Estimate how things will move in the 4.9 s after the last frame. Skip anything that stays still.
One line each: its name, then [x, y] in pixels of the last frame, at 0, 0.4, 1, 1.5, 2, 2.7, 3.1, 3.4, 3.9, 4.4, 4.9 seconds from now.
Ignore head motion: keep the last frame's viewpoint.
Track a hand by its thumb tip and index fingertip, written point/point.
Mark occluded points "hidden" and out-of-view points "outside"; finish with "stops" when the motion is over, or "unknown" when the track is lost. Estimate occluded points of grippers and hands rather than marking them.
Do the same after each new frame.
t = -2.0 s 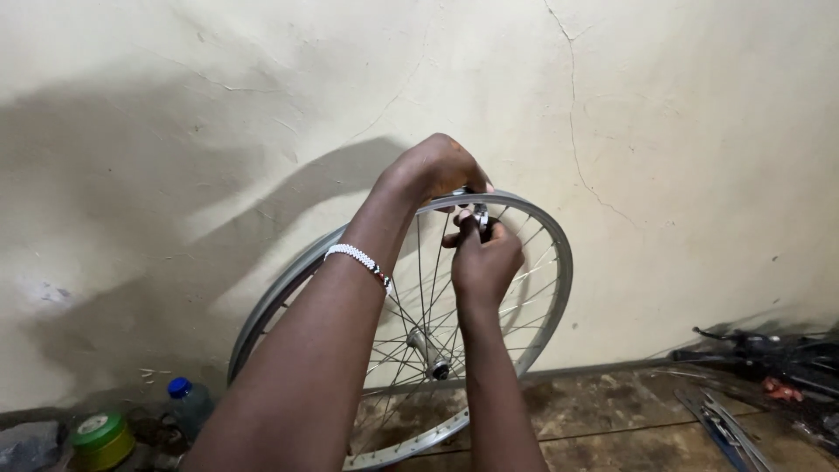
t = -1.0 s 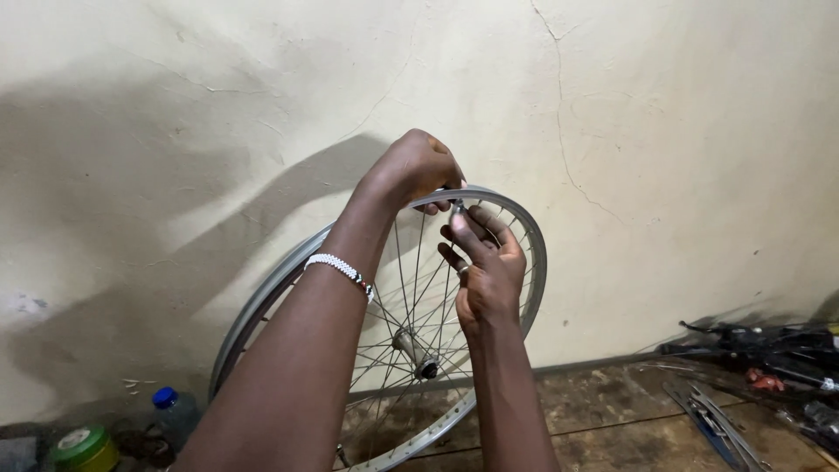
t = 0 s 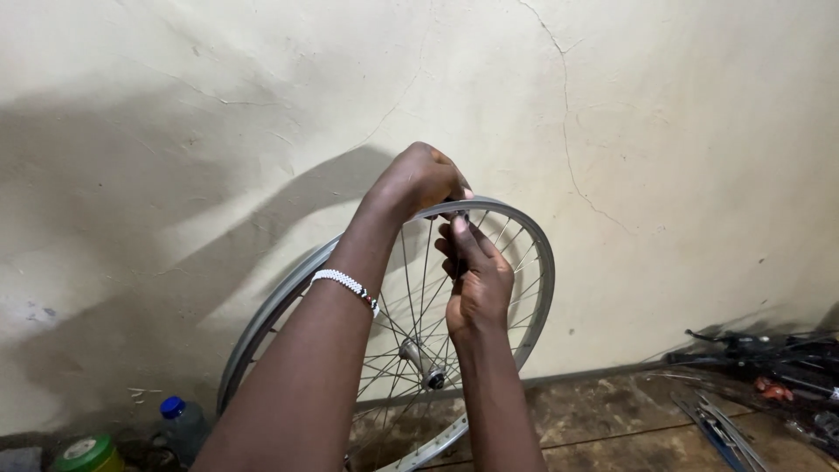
silver spoked bicycle wheel: [416, 355] [419, 353] [419, 358] [422, 355] [424, 357] [420, 358] [416, 357] [418, 348] [439, 356] [443, 355] [445, 351]
round metal spoke wrench: [461, 222] [471, 221] [471, 229] [471, 224] [469, 225] [468, 223] [466, 225] [460, 225] [516, 242] [467, 228] [474, 229]
left hand: [457, 193]/[464, 187] [459, 193]/[467, 191] [455, 190]/[467, 183] [464, 199]/[467, 193] [459, 192]/[463, 190] [452, 191]/[460, 195] [453, 188]/[458, 197] [455, 184]/[465, 191] [460, 198]/[480, 192] [476, 193]/[457, 209] [473, 186]/[460, 196]
right hand: [455, 223]/[457, 224] [460, 222]/[479, 233] [454, 221]/[480, 228] [463, 222]/[459, 236] [452, 220]/[468, 225] [443, 225]/[477, 220] [444, 216]/[470, 226] [466, 224]/[475, 233] [526, 240]/[534, 246] [479, 220]/[486, 225] [483, 225]/[489, 234]

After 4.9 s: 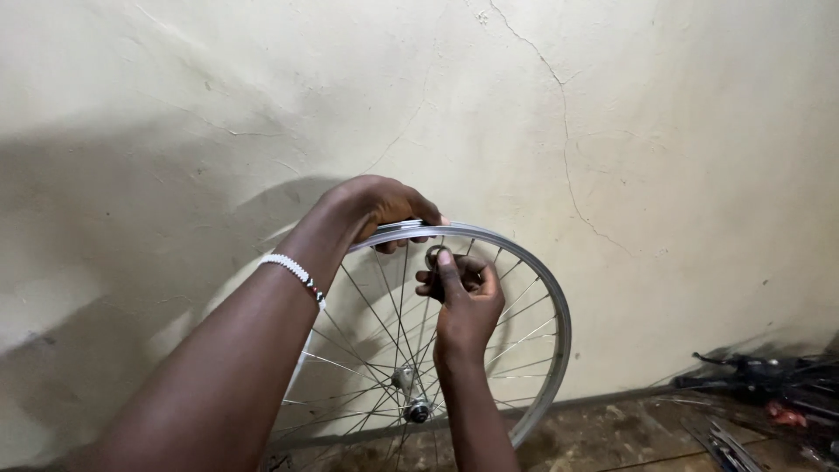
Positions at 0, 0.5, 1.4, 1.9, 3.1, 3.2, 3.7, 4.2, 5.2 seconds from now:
silver spoked bicycle wheel: [408, 384] [403, 388] [395, 388] [391, 388] [391, 388] [393, 389] [393, 390] [394, 397] [387, 396]
round metal spoke wrench: [439, 258] [433, 254] [429, 249] [430, 248] [429, 246] [431, 246] [423, 245] stops
left hand: [438, 215]/[427, 225] [441, 217]/[419, 223] [432, 221]/[417, 226] [431, 218]/[417, 223] [422, 223]/[407, 218] [424, 218]/[408, 216] [409, 221]/[404, 225] stops
right hand: [447, 253]/[455, 263] [448, 257]/[451, 255] [434, 249]/[444, 252] [435, 255]/[439, 262] [421, 250]/[412, 261] [417, 249]/[403, 260] [425, 251]/[430, 260] [408, 248]/[411, 262] [417, 249]/[437, 256]

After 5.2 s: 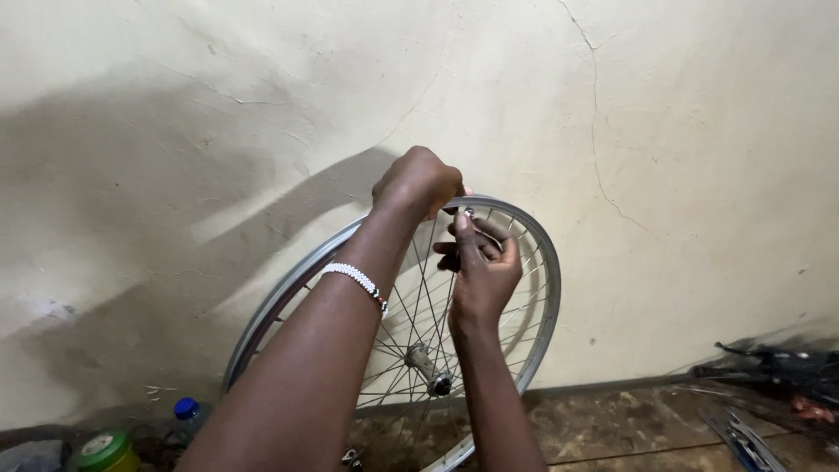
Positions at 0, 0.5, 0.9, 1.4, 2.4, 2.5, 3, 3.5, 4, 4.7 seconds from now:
left hand: [447, 196]/[441, 197] [448, 193]/[443, 196] [454, 193]/[443, 190] [456, 193]/[447, 191] [465, 197]/[458, 198] [469, 196]/[453, 198] [463, 194]/[449, 203] [458, 191]/[450, 199] [458, 186]/[454, 193] [454, 188]/[458, 191]
right hand: [463, 217]/[479, 225] [440, 214]/[446, 234] [468, 222]/[480, 228] [451, 207]/[451, 227] [453, 220]/[460, 238] [456, 224]/[472, 238] [457, 220]/[475, 234] [472, 226]/[479, 230] [454, 224]/[474, 223] [471, 227]/[470, 235]

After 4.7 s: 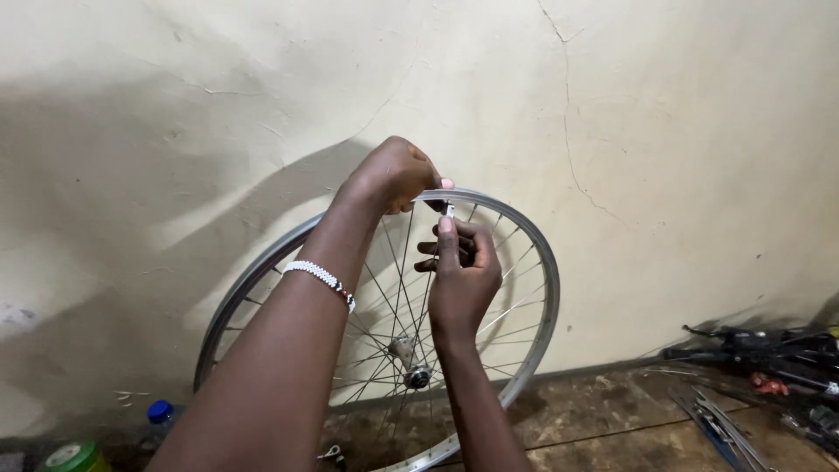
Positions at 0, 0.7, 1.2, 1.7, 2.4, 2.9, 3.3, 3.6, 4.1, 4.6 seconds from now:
left hand: [431, 183]/[435, 186] [443, 182]/[442, 184] [436, 178]/[442, 181] [479, 198]/[473, 195] [461, 196]/[460, 192] [461, 198]/[460, 193] [457, 193]/[456, 189] [458, 193]/[457, 192] stops
right hand: [446, 221]/[445, 229] [429, 215]/[447, 224] [442, 213]/[460, 215] [452, 230]/[435, 225] [463, 220]/[459, 226] [436, 203]/[429, 225] [458, 218]/[455, 222] [440, 213]/[462, 220] [447, 212]/[443, 225] [446, 218]/[463, 227]

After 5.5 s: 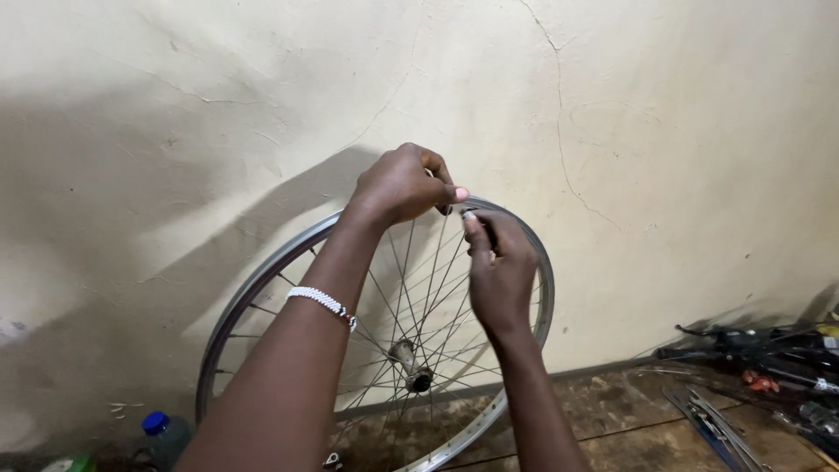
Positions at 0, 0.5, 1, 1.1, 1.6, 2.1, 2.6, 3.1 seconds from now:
silver spoked bicycle wheel: [406, 358] [412, 358] [422, 356] [427, 358] [443, 353] [424, 362] [416, 357] [414, 365]
round metal spoke wrench: [468, 216] [503, 235] [497, 233] [495, 232] [481, 223] [485, 225] [478, 222] [475, 227]
left hand: [454, 200]/[452, 200] [454, 199]/[463, 200] [459, 199]/[469, 200] [458, 202]/[469, 203] [455, 203]/[459, 187] [464, 203]/[473, 202] [459, 198]/[482, 199] [455, 197]/[475, 204]
right hand: [471, 219]/[470, 214] [507, 244]/[506, 235] [516, 240]/[503, 228] [515, 237]/[502, 227] [493, 226]/[485, 228] [490, 224]/[482, 235] [467, 220]/[469, 229] [470, 216]/[454, 222]

